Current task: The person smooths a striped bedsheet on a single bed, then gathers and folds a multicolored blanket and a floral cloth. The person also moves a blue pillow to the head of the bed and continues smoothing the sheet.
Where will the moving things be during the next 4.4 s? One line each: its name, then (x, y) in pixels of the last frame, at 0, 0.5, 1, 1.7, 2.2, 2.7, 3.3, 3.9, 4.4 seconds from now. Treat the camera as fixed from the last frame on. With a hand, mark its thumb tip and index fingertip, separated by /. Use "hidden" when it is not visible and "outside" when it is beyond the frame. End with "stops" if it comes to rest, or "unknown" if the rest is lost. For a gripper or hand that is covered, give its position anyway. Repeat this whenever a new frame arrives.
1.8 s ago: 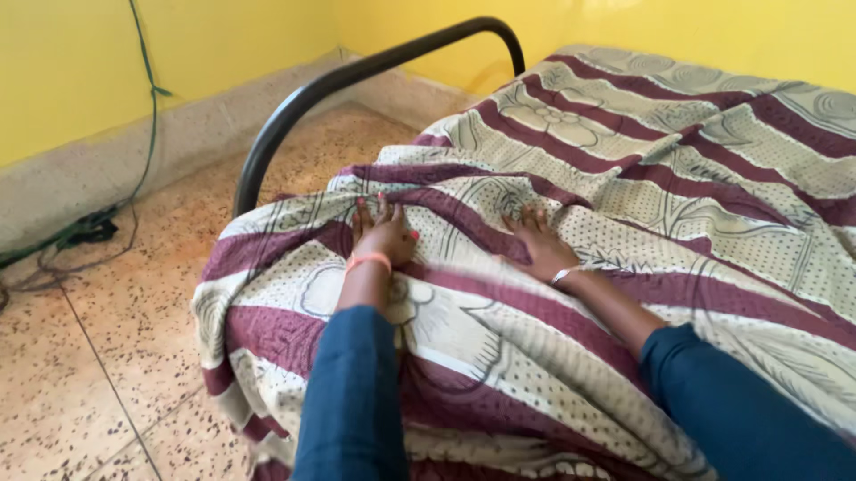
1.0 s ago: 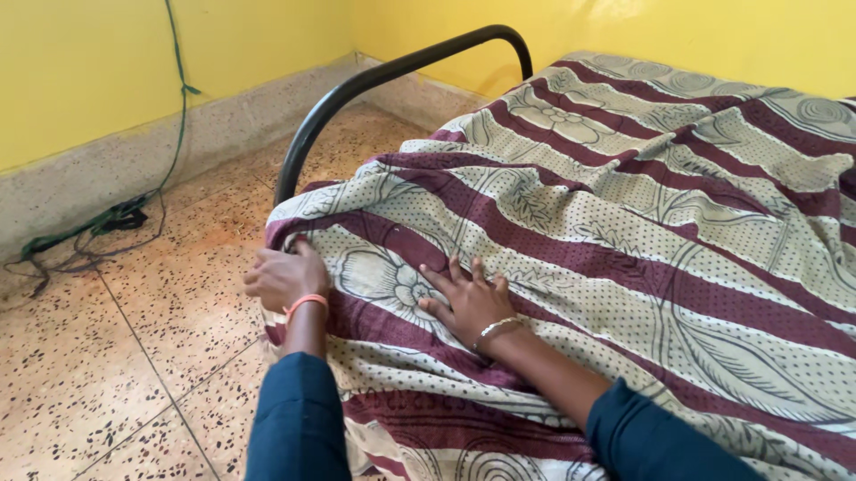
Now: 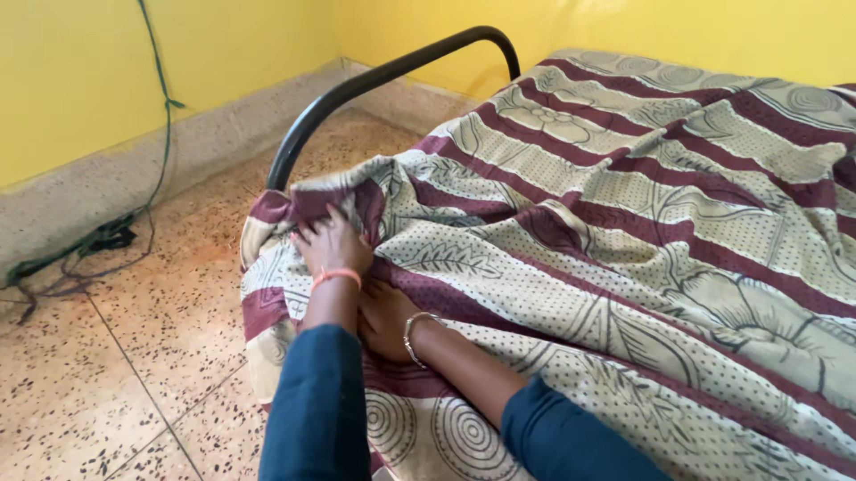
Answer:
maroon and beige striped floral bedsheet: (655, 281) (725, 317) (772, 345) outside outside outside (808, 393) (826, 385) outside
left hand: (368, 234)/(324, 200) (441, 286)/(405, 252) (731, 426)/(671, 347) outside/(720, 462) outside outside outside outside outside
right hand: (350, 320)/(340, 291) (450, 359)/(450, 323) outside/(802, 429) outside outside unknown

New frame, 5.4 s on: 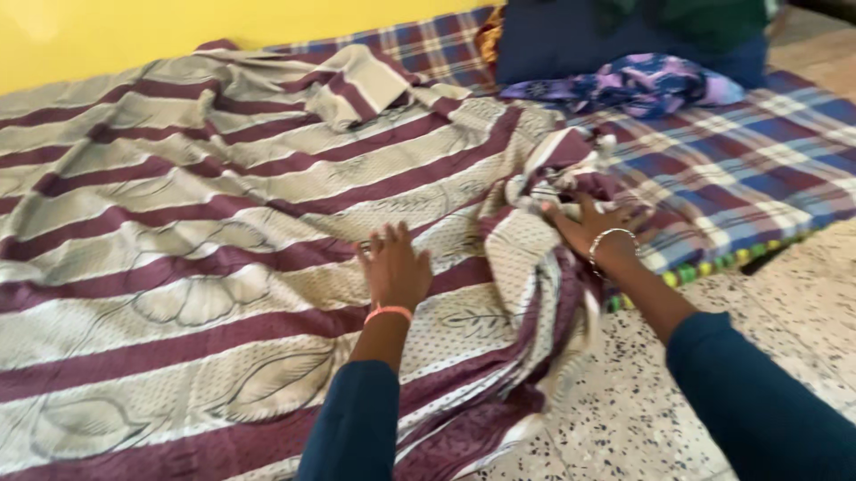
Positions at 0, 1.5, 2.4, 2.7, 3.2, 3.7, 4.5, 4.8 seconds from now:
maroon and beige striped floral bedsheet: (221, 274) (252, 249) (246, 256) (256, 253) (243, 255) (222, 245) (262, 254) (256, 256)
left hand: (427, 250)/(399, 218) (493, 245)/(463, 223) (473, 261)/(445, 230) (475, 259)/(450, 227) (451, 240)/(436, 208) (355, 245)/(324, 223) (352, 248)/(326, 227) (344, 257)/(322, 233)
right hand: (544, 208)/(576, 188) (651, 196)/(666, 188) (637, 200)/(665, 167) (675, 193)/(702, 182) (504, 190)/(521, 156) (496, 195)/(519, 164) (494, 188)/(508, 166) (481, 213)/(488, 190)

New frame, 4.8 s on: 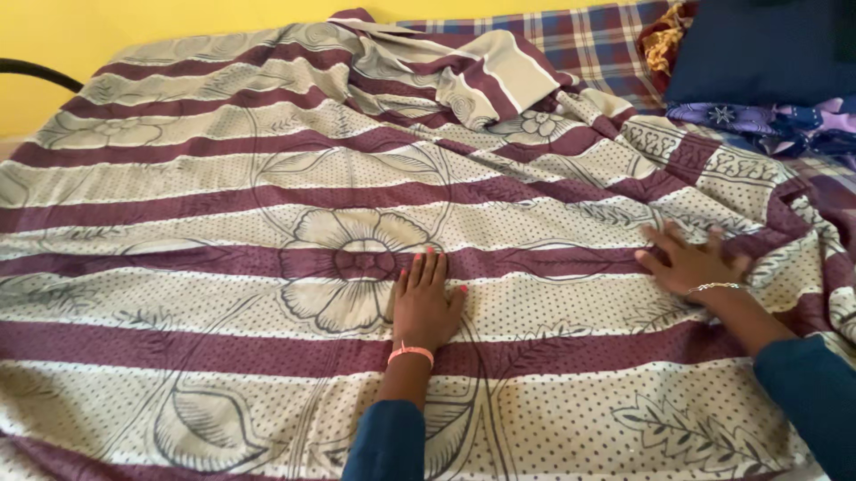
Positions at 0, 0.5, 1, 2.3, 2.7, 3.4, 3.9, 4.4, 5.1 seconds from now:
maroon and beige striped floral bedsheet: (364, 263) (351, 273) (320, 295) (245, 302) (253, 302) (264, 303) (242, 306) (236, 302) (321, 265)
left hand: (462, 287)/(440, 251) (401, 323)/(369, 287) (87, 436)/(14, 421) outside outside outside outside outside (256, 272)/(227, 246)
right hand: (636, 257)/(647, 226) (463, 313)/(471, 260) (168, 468)/(183, 395) outside outside (13, 476)/(24, 423) outside outside (343, 277)/(353, 246)

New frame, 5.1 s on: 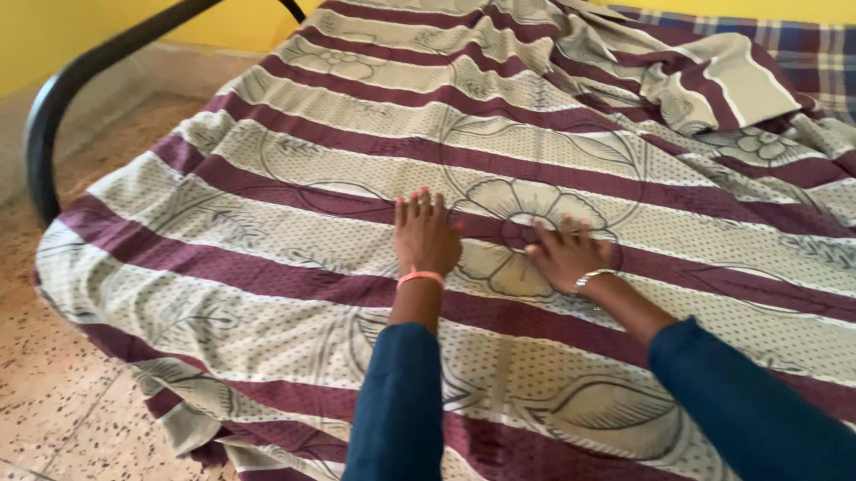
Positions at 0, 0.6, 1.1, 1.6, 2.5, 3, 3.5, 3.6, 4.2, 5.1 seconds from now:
maroon and beige striped floral bedsheet: (515, 234) (520, 232) (523, 244) (552, 251) (554, 257) (566, 252) (568, 253) (570, 252) (586, 254) (650, 265)
left hand: (459, 224)/(436, 192) (538, 234)/(506, 198) (549, 246)/(517, 199) (571, 271)/(538, 230) (626, 292)/(592, 249) (625, 288)/(596, 249) (628, 286)/(600, 250) (626, 286)/(598, 250) (685, 286)/(657, 248) outside/(822, 285)
right hand: (530, 251)/(539, 222) (590, 256)/(591, 225) (834, 271)/outside (696, 285)/(705, 250) (839, 293)/(851, 296) outside outside outside outside outside

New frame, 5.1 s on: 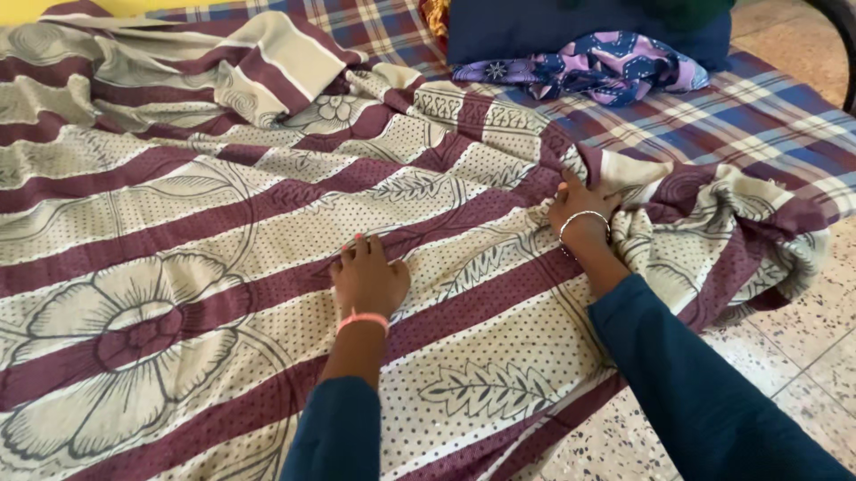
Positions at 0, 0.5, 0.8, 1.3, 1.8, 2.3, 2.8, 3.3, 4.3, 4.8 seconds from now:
maroon and beige striped floral bedsheet: (241, 287) (237, 289) (233, 294) (185, 314) (160, 326) (110, 338) (7, 439) outside outside (27, 411)
left hand: (402, 259)/(372, 232) (422, 254)/(385, 222) (421, 255)/(387, 222) (412, 255)/(378, 226) (274, 317)/(236, 289) (171, 400)/(118, 368) outside/(40, 463) outside outside outside/(142, 443)
right hand: (565, 189)/(570, 174) (607, 194)/(639, 172) (664, 162)/(696, 152) (514, 189)/(531, 142) (449, 235)/(458, 202) (211, 411)/(221, 356) outside outside outside/(259, 468) (387, 362)/(408, 325)

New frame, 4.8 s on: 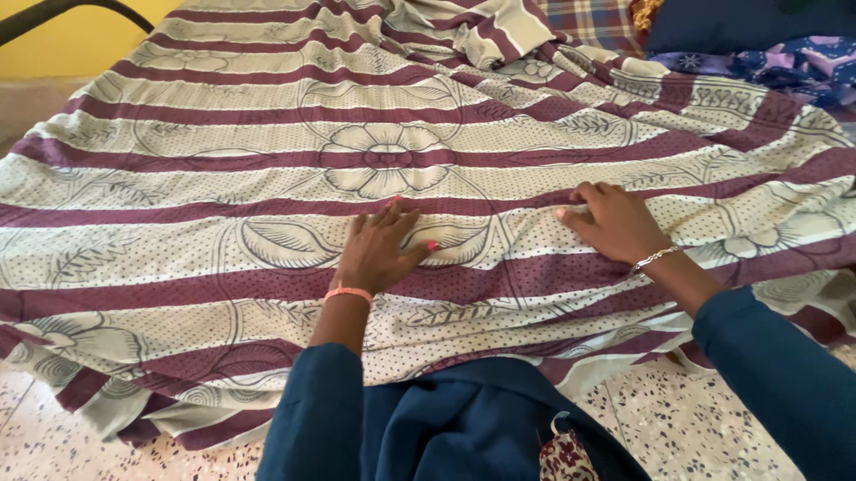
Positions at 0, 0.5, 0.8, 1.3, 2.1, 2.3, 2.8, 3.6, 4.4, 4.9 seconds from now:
maroon and beige striped floral bedsheet: (385, 167) (401, 161) (401, 162) (401, 163) (386, 172) (375, 177) (374, 177) (315, 180) (220, 178) (229, 174)
left hand: (428, 248)/(414, 212) (466, 253)/(450, 214) (469, 244)/(453, 207) (499, 267)/(488, 209) (476, 246)/(452, 215) (433, 240)/(407, 212) (320, 240)/(289, 215) (121, 234)/(115, 214) outside outside
right hand: (560, 214)/(577, 205) (638, 222)/(636, 194) (665, 219)/(678, 187) (706, 209)/(715, 211) (614, 233)/(610, 206) (573, 232)/(577, 206) (340, 248)/(341, 221) (202, 257)/(195, 234) (6, 273)/outside (2, 277)/outside

